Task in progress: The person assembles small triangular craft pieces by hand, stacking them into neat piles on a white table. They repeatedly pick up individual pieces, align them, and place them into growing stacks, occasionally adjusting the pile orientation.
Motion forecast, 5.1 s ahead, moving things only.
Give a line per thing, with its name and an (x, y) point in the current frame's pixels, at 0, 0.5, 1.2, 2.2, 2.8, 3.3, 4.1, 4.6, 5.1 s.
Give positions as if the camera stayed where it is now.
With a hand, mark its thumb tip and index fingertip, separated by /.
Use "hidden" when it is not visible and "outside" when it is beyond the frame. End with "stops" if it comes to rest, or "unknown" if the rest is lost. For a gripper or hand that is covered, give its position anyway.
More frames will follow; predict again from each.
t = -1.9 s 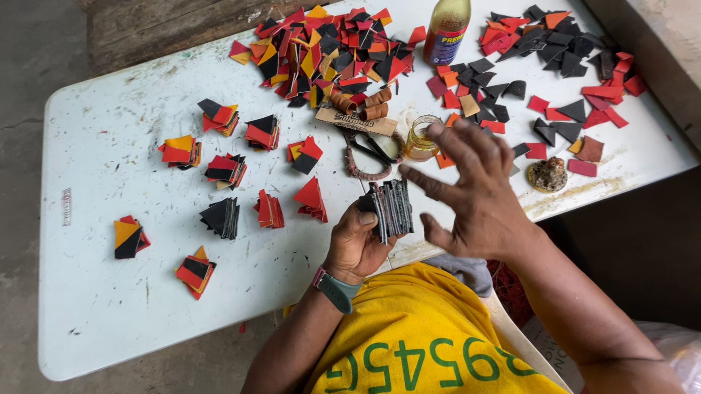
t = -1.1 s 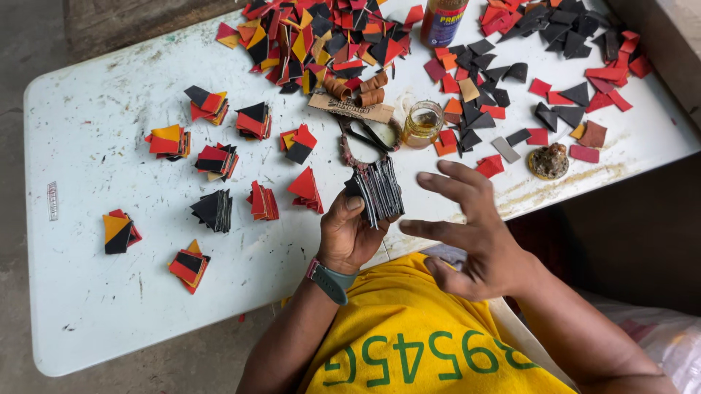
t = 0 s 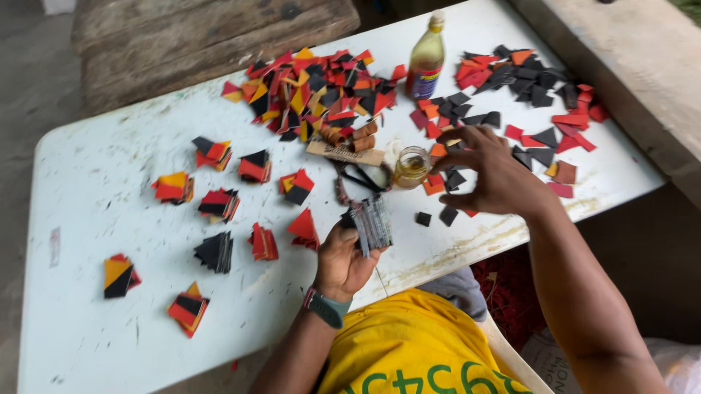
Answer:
left hand: (351, 230)/(365, 211) (359, 232)/(369, 213) (345, 228)/(359, 209) (344, 225)/(356, 204) (351, 234)/(363, 213) (347, 233)/(360, 210) (346, 240)/(362, 215) (340, 237)/(356, 209) (349, 249)/(365, 225)
right hand: (443, 204)/(431, 171) (413, 257)/(382, 208) (404, 269)/(380, 237) (449, 260)/(417, 217) (403, 278)/(379, 228) (403, 278)/(386, 233) (394, 281)/(385, 240) (400, 296)/(387, 267) (386, 280)/(372, 233)

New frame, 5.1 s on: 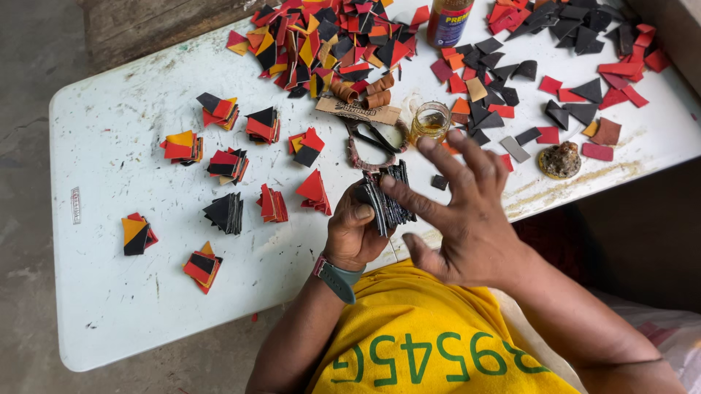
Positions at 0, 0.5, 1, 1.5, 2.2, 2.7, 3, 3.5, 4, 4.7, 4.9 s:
stack of black leather pieces: (388, 197) (366, 192) (380, 191) (390, 192) (393, 199) (389, 199) (383, 198) (376, 199) (375, 196) (369, 193) (372, 187)
left hand: (367, 208)/(385, 183) (344, 201)/(364, 170) (361, 195)/(379, 173) (367, 194)/(392, 169) (372, 202)/(391, 180) (381, 220)/(390, 172) (357, 207)/(384, 180) (345, 202)/(379, 179) (352, 201)/(376, 175) (347, 200)/(366, 176) (351, 193)/(364, 173)
right hand: (405, 242)/(391, 191) (449, 148)/(431, 116) (464, 160)/(446, 124) (467, 243)/(434, 189) (416, 235)/(393, 188) (443, 233)/(470, 167) (441, 225)/(433, 156) (454, 159)/(446, 118) (415, 227)/(391, 188) (447, 151)/(427, 124) (467, 158)/(449, 123)

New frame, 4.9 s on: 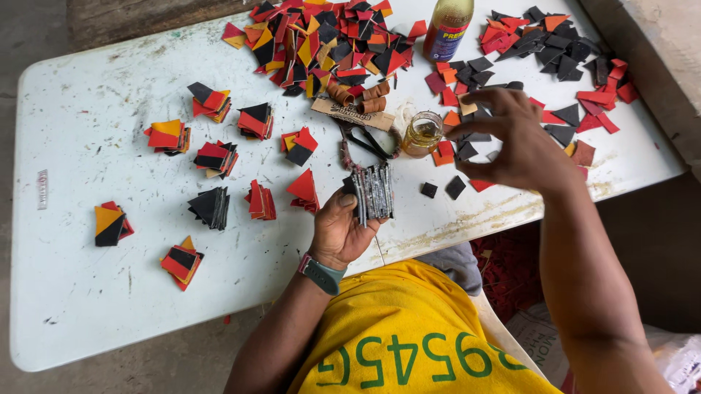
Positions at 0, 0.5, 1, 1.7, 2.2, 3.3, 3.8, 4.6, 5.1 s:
stack of black leather pieces: (370, 194) (383, 192) (386, 198) (378, 186) (383, 185) (394, 178) (400, 175) (394, 184) (393, 194)
left hand: (349, 198)/(364, 179) (367, 195)/(379, 179) (369, 199)/(385, 186) (361, 191)/(373, 180) (363, 197)/(380, 177) (381, 193)/(390, 171) (386, 191)/(398, 169) (376, 193)/(393, 174) (371, 204)/(393, 180)
right hand: (464, 174)/(450, 138) (429, 240)/(396, 192) (414, 238)/(393, 190) (399, 255)/(391, 215) (381, 219)/(390, 193) (403, 214)/(411, 187) (412, 206)/(420, 188) (415, 246)/(422, 216) (433, 228)/(449, 195)

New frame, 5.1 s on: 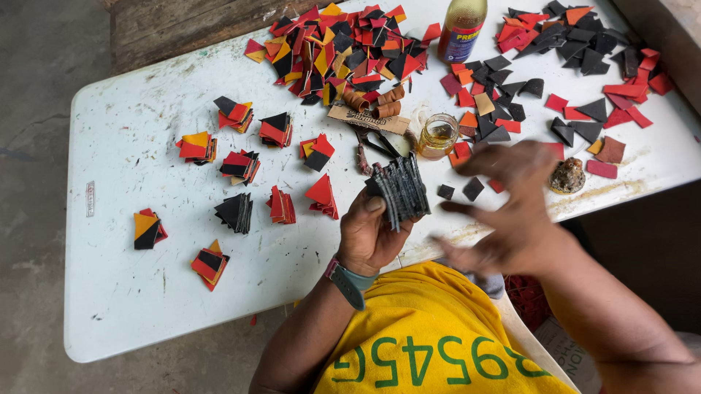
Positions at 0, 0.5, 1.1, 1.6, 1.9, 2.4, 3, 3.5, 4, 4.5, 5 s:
stack of black leather pieces: (399, 190) (386, 199) (384, 183) (386, 193) (387, 199) (387, 204) (387, 198) (389, 200) (384, 196) (363, 189) (372, 188)
left hand: (377, 201)/(399, 176) (365, 207)/(384, 178) (367, 196)/(384, 169) (369, 201)/(383, 177) (372, 206)/(386, 185) (367, 212)/(390, 183) (367, 206)/(385, 181) (367, 207)/(387, 182) (363, 203)/(385, 180) (343, 198)/(361, 173) (353, 198)/(371, 174)
right hand: (436, 222)/(449, 188) (449, 153)/(445, 138) (428, 262)/(398, 213) (424, 256)/(406, 216) (415, 234)/(392, 216) (459, 257)/(453, 231) (432, 279)/(409, 247) (389, 252)/(386, 192) (395, 271)/(381, 223) (463, 158)/(445, 132) (449, 154)/(438, 131)

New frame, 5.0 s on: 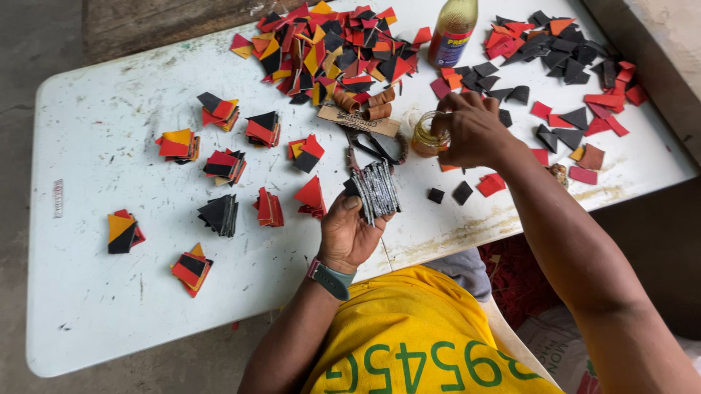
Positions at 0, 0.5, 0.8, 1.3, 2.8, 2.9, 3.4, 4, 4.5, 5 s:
stack of black leather pieces: (373, 190) (380, 187) (379, 188) (359, 187) (378, 184) (377, 184) (389, 200) (395, 218) (387, 224) (386, 223)
left hand: (354, 200)/(372, 176) (364, 196)/(375, 177) (364, 195)/(376, 175) (338, 195)/(352, 176) (360, 193)/(375, 170) (359, 193)/(374, 170) (371, 209)/(384, 185) (375, 224)/(393, 200) (361, 227)/(394, 202) (363, 227)/(387, 202)
right hand: (446, 158)/(435, 135) (394, 247)/(393, 209) (390, 253)/(387, 224) (449, 170)/(439, 136) (408, 250)/(392, 225) (408, 253)/(394, 227) (409, 264)/(397, 222) (421, 238)/(404, 181) (432, 259)/(413, 209) (411, 220)/(395, 167)

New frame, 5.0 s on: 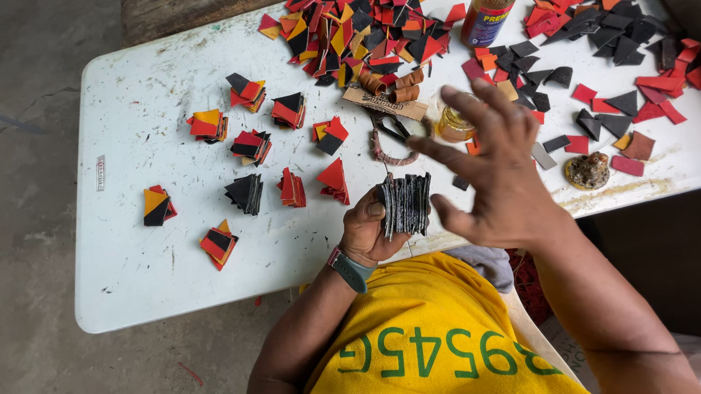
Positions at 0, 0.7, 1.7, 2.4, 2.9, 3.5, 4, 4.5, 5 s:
stack of black leather pieces: (404, 205) (384, 187) (401, 180) (401, 185) (407, 192) (405, 192) (399, 186) (397, 182) (392, 189)
left hand: (380, 208)/(406, 184) (360, 191)/(377, 166) (384, 184)/(400, 169) (381, 191)/(399, 171) (388, 195)/(406, 179) (385, 198)/(404, 175) (377, 193)/(395, 170) (376, 189)/(399, 171) (372, 197)/(394, 167)
right hand: (428, 201)/(414, 146) (491, 138)/(477, 101) (468, 254)/(421, 206) (443, 216)/(405, 195) (438, 249)/(415, 202) (432, 250)/(407, 210) (428, 276)/(408, 233) (409, 271)/(397, 233) (421, 262)/(414, 224)

